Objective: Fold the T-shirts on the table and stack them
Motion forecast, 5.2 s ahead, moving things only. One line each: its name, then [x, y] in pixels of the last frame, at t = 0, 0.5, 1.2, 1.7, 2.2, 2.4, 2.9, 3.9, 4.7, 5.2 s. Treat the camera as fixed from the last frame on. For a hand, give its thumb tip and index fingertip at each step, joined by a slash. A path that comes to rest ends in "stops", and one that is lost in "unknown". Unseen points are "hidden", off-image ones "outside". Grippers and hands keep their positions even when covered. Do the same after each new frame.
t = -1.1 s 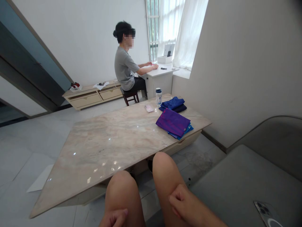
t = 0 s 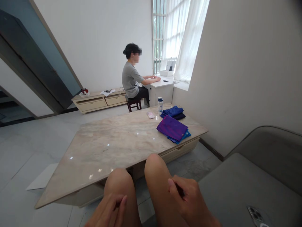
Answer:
purple T-shirt: [172, 128] [170, 125] [156, 119] [118, 155] [121, 150] [127, 148] [118, 138] [116, 126] [134, 138] [110, 155]
right hand: [169, 180]/[174, 197] [173, 137]/[173, 134] [155, 92]/[161, 95] [110, 116]/[117, 114] [118, 124]/[113, 123] [121, 131]/[116, 123] [133, 117]/[135, 120] [148, 84]/[151, 84] [105, 99]/[101, 96] [141, 144]/[141, 145]

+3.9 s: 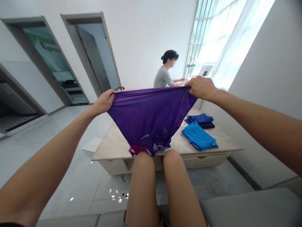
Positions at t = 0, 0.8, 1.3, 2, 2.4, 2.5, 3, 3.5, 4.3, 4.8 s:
purple T-shirt: [151, 119] [162, 132] [140, 139] [145, 143] [145, 138] [147, 134] [148, 129] [148, 137] [151, 142] [151, 142]
left hand: [114, 95]/[118, 96] [158, 143]/[159, 145] [136, 147]/[136, 147] [149, 128]/[148, 127] [143, 119]/[141, 120] [138, 113]/[137, 114] [120, 106]/[116, 107] [118, 134]/[116, 137] [120, 146]/[121, 147] [137, 144]/[135, 140]
right hand: [184, 89]/[186, 89] [147, 97]/[144, 94] [164, 139]/[163, 141] [162, 138]/[164, 139] [159, 133]/[163, 136] [163, 129]/[167, 131] [185, 94]/[181, 93] [185, 108]/[186, 107] [182, 131]/[182, 132] [166, 137]/[165, 134]

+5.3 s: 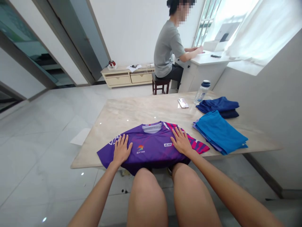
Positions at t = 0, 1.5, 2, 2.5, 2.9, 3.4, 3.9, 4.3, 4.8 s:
purple T-shirt: [151, 146] [152, 134] [152, 135] [151, 132] [151, 139] [152, 143] [155, 143] [155, 144] [161, 143]
left hand: [131, 143]/[127, 135] [127, 141]/[127, 133] [130, 147]/[132, 143] [137, 132]/[135, 125] [138, 147]/[136, 139] [114, 141]/[115, 137] [110, 138]/[108, 142] [106, 135]/[104, 139] [141, 128]/[141, 128]
right hand: [171, 137]/[171, 128] [185, 143]/[183, 134] [184, 146]/[179, 142] [164, 130]/[164, 122] [168, 143]/[167, 135] [171, 138]/[169, 136] [169, 135]/[166, 131] [178, 134]/[175, 127] [194, 149]/[190, 141]

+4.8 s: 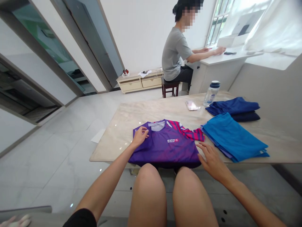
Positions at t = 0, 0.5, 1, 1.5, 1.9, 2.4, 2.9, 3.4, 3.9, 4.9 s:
purple T-shirt: [165, 145] [164, 144] [159, 143] [159, 142] [158, 143] [157, 143] [157, 143] [156, 144] [157, 144] [160, 140]
left hand: [147, 130]/[147, 130] [146, 140]/[148, 133] [143, 138]/[145, 131] [143, 138]/[145, 132] [143, 138]/[145, 132] [144, 139]/[146, 132] [146, 136]/[146, 133] [149, 134]/[149, 135] [152, 133]/[152, 134] [138, 113]/[135, 113]
right hand: [199, 154]/[195, 145] [197, 135]/[198, 132] [195, 137]/[199, 137] [188, 114]/[190, 115] [158, 122]/[159, 121] [165, 138]/[163, 131] [166, 137]/[165, 130] [165, 137]/[165, 129] [165, 137]/[165, 130] [174, 106]/[175, 106]

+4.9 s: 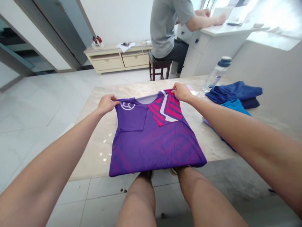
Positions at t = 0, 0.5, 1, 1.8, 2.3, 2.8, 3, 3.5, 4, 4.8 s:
purple T-shirt: [153, 136] [156, 136] [154, 136] [157, 141] [160, 143] [160, 143] [160, 143] [150, 134] [156, 141] [146, 143]
left hand: [121, 102]/[117, 102] [118, 119]/[113, 115] [126, 140]/[127, 141] [119, 168]/[121, 167] outside outside [210, 157]/[205, 151] [197, 143]/[189, 138] [202, 150]/[197, 149] [142, 152]/[137, 149]
right hand: [171, 91]/[172, 91] [185, 109]/[184, 109] [183, 132]/[181, 133] [210, 155]/[206, 156] outside outside outside outside unknown

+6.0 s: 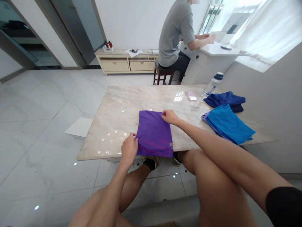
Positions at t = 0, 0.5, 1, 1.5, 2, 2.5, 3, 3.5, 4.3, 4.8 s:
purple T-shirt: [154, 134] [153, 135] [154, 137] [154, 136] [154, 134] [152, 119] [146, 120] [143, 122] [149, 137] [150, 137]
left hand: [137, 139]/[135, 136] [135, 140]/[135, 140] [136, 146]/[135, 143] [146, 127]/[143, 132] [143, 126]/[140, 128] [136, 123]/[132, 124] [132, 123]/[127, 124] [120, 121]/[117, 122] [131, 134]/[128, 135] [137, 138]/[134, 143]
right hand: [163, 116]/[162, 115] [165, 114]/[163, 114] [170, 126]/[169, 126] [164, 129]/[169, 131] [167, 123]/[169, 124] [172, 101]/[172, 104] [164, 108]/[163, 101] [162, 103]/[163, 104] [162, 130]/[168, 133] [162, 138]/[169, 140]

